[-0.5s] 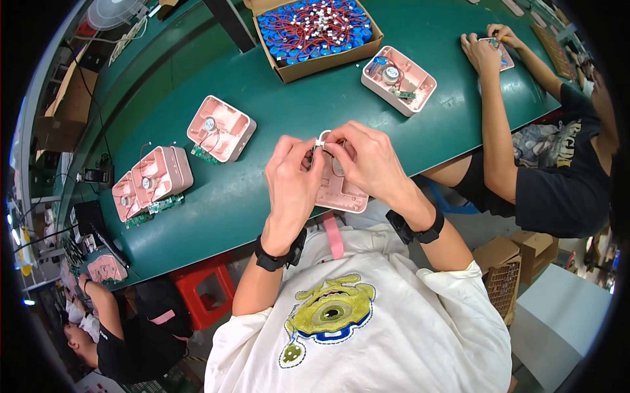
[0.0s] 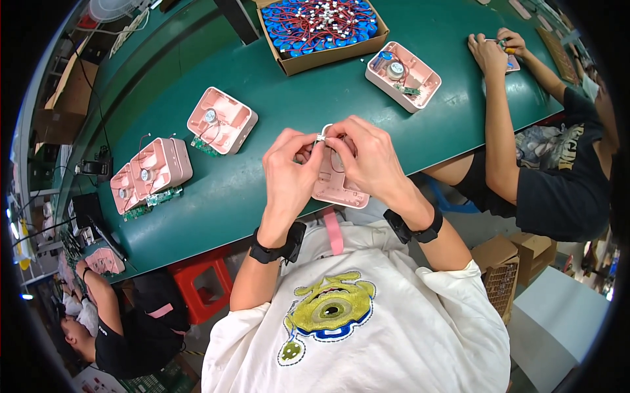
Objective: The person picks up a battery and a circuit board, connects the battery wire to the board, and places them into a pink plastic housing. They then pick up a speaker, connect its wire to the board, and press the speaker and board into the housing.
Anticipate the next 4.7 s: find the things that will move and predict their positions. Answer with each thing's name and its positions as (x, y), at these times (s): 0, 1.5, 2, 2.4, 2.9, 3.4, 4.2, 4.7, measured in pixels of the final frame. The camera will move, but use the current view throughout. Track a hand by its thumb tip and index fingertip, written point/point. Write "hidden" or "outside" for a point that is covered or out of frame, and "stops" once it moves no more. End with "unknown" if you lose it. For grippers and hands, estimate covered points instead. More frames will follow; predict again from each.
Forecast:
pink plastic housing with speaker: (342, 179) (342, 179) (342, 179) (342, 179) (342, 179) (347, 165) (394, 87) (406, 80)
pink plastic housing with speaker: (222, 120) (222, 120) (222, 120) (222, 120) (222, 120) (222, 120) (214, 119) (293, 142)
green circuit board: (312, 146) (316, 144) (313, 146) (312, 151) (315, 157) (333, 189) (388, 132) (421, 97)
blue battery with red wire: hidden hidden hidden hidden hidden (350, 136) (377, 76) (387, 67)
left hand: (320, 145)/(317, 135) (323, 145)/(321, 135) (319, 146)/(316, 135) (319, 147)/(319, 135) (322, 153)/(321, 139) (320, 173)/(316, 169) (248, 136)/(245, 122) (306, 190)/(316, 178)
right hand: (333, 138)/(334, 134) (352, 132)/(340, 127) (342, 138)/(337, 132) (341, 141)/(339, 131) (336, 145)/(332, 139) (338, 213)/(349, 163) (392, 112)/(393, 78) (321, 162)/(304, 150)

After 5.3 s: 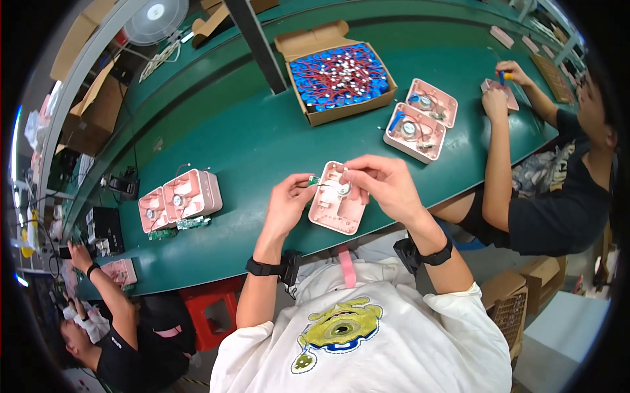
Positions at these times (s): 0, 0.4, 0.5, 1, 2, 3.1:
green circuit board: (312, 184) (314, 201) stops
left hand: (314, 187)/(313, 178) (318, 192)/(314, 188) (318, 194)/(314, 190) (322, 198)/(318, 193) (323, 201)/(319, 192) (325, 203)/(324, 198)
right hand: (348, 177)/(340, 173) (356, 169)/(344, 170) (356, 169)/(346, 172) (336, 192)/(339, 190) (335, 193)/(339, 190) (367, 63)/(365, 55)

